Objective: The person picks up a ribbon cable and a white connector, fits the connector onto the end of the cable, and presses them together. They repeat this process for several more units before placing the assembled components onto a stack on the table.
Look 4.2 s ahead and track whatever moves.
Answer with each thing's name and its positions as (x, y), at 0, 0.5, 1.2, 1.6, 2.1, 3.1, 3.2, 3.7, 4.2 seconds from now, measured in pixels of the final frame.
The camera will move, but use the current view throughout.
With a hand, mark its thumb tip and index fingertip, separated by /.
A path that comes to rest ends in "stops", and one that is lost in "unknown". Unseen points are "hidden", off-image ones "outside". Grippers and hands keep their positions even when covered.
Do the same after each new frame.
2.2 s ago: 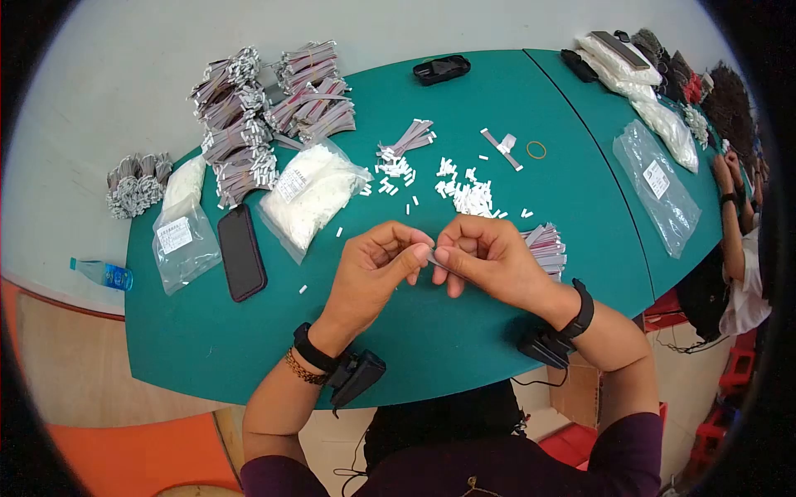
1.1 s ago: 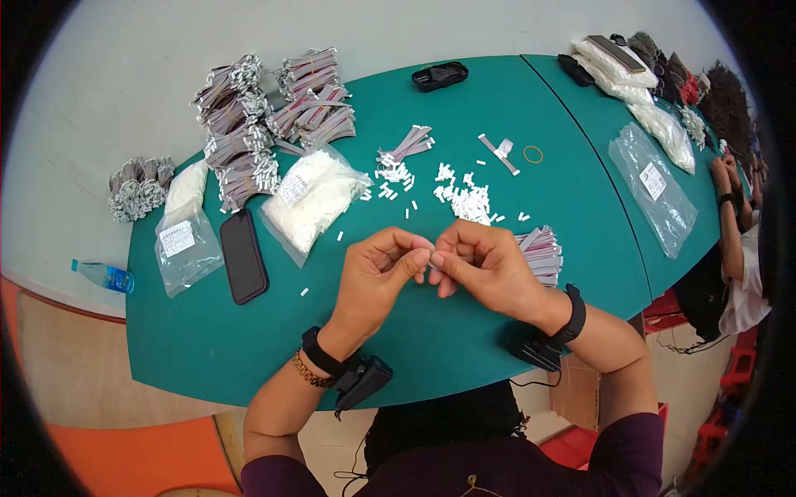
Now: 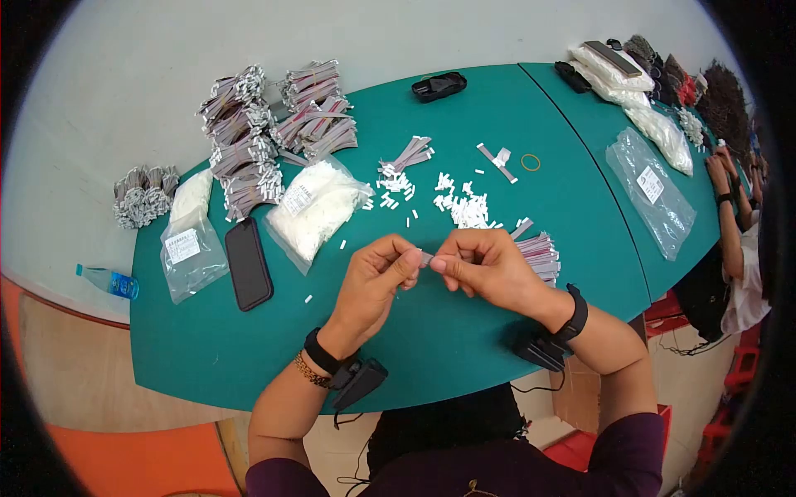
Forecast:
gray ribbon cable with white ends: (427, 260) (413, 262) (405, 287) (415, 279) stops
gray ribbon cable with red edge: hidden hidden hidden hidden (465, 224) (459, 248) (460, 243) (454, 244) (450, 240)
left hand: (416, 252)/(418, 264) (391, 255)/(389, 260) (381, 287)/(373, 284) (435, 286)/(428, 281) (461, 233)/(455, 224) (436, 233)/(441, 224) (431, 227)/(439, 219) (438, 235)/(440, 232) (434, 233)/(441, 229)
right hand: (437, 262)/(444, 275) (442, 262)/(449, 271) (501, 232)/(493, 227) (525, 232)/(518, 231) (481, 231)/(486, 234) (457, 232)/(450, 246) (458, 229)/(451, 239) (452, 241)/(448, 244) (453, 239)/(445, 246)

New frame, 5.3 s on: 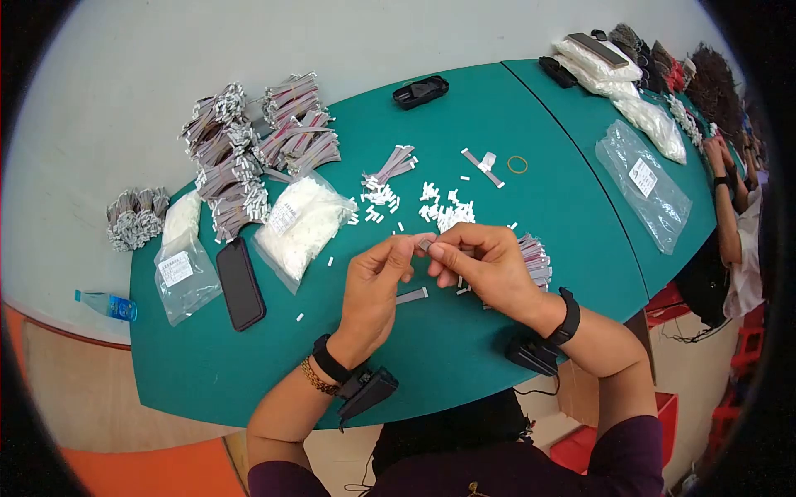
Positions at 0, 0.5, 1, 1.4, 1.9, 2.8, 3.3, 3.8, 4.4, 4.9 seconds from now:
gray ribbon cable with red edge: (429, 248) (431, 251) (431, 251) (432, 248) (440, 243) (438, 244) (441, 234) (430, 252) stops
left hand: (410, 244)/(428, 240) (418, 253)/(424, 241) (420, 250)/(425, 246) (418, 251)/(425, 242) (447, 291)/(447, 274) (437, 264)/(439, 262) (439, 262)/(445, 256) (407, 247)/(419, 236) (410, 251)/(424, 241) (412, 253)/(425, 243)
right hand: (437, 249)/(430, 256) (436, 252)/(430, 261) (432, 258)/(426, 264) (433, 254)/(430, 263) (443, 243)/(436, 249) (444, 245)/(437, 252) (450, 238)/(438, 240) (438, 255)/(435, 263) stops

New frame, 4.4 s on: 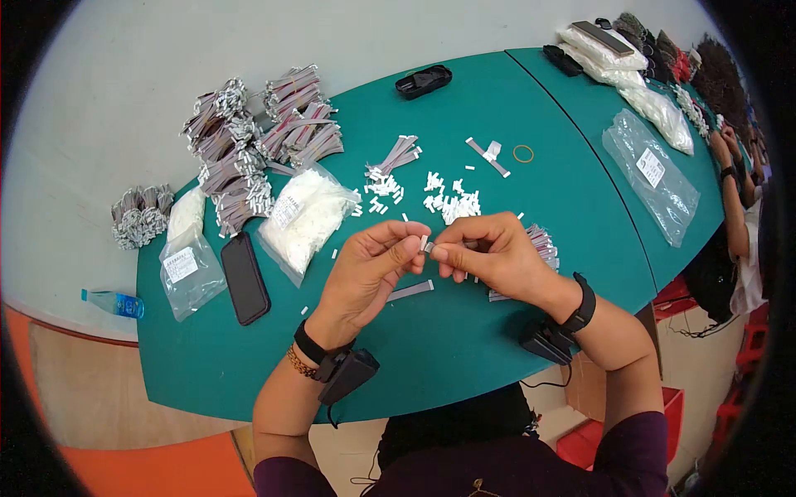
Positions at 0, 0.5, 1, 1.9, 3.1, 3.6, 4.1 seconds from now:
left hand: (413, 242)/(427, 231) (415, 245)/(429, 233) (416, 246)/(430, 234) (415, 246)/(429, 237) (428, 250)/(434, 237) stops

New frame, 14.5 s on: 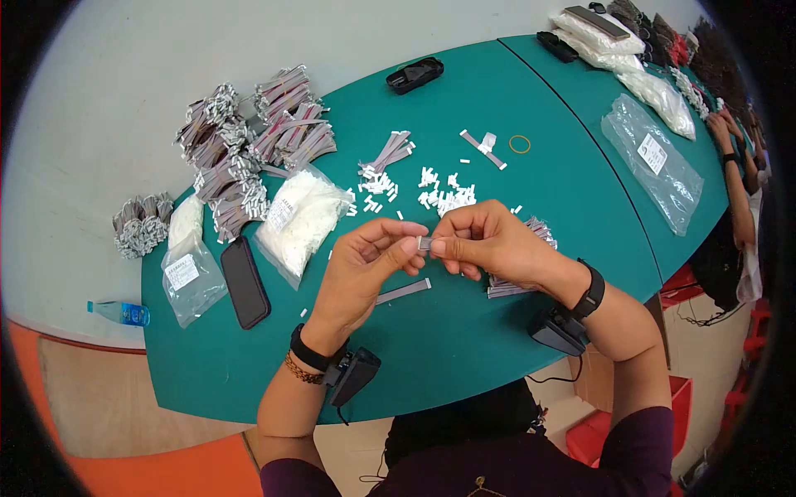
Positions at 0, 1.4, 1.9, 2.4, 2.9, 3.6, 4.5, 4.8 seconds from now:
gray ribbon cable with red edge: (428, 247) (435, 243) (450, 264) (444, 240) (428, 262) (421, 253) (414, 271) (410, 265)
small white connector: (419, 245) hidden hidden (425, 219) (425, 234) stops
left hand: (413, 243)/(422, 232) (418, 246)/(423, 240) (416, 249)/(418, 243) (425, 250)/(410, 232) (418, 246)/(416, 241) (414, 247)/(409, 239) (413, 245)/(414, 248) (405, 238)/(409, 240)
right hand: (434, 248)/(440, 261) (438, 249)/(443, 233) (434, 242)/(431, 247) (440, 233)/(435, 230) (433, 250)/(429, 248) (436, 232)/(434, 244) stops

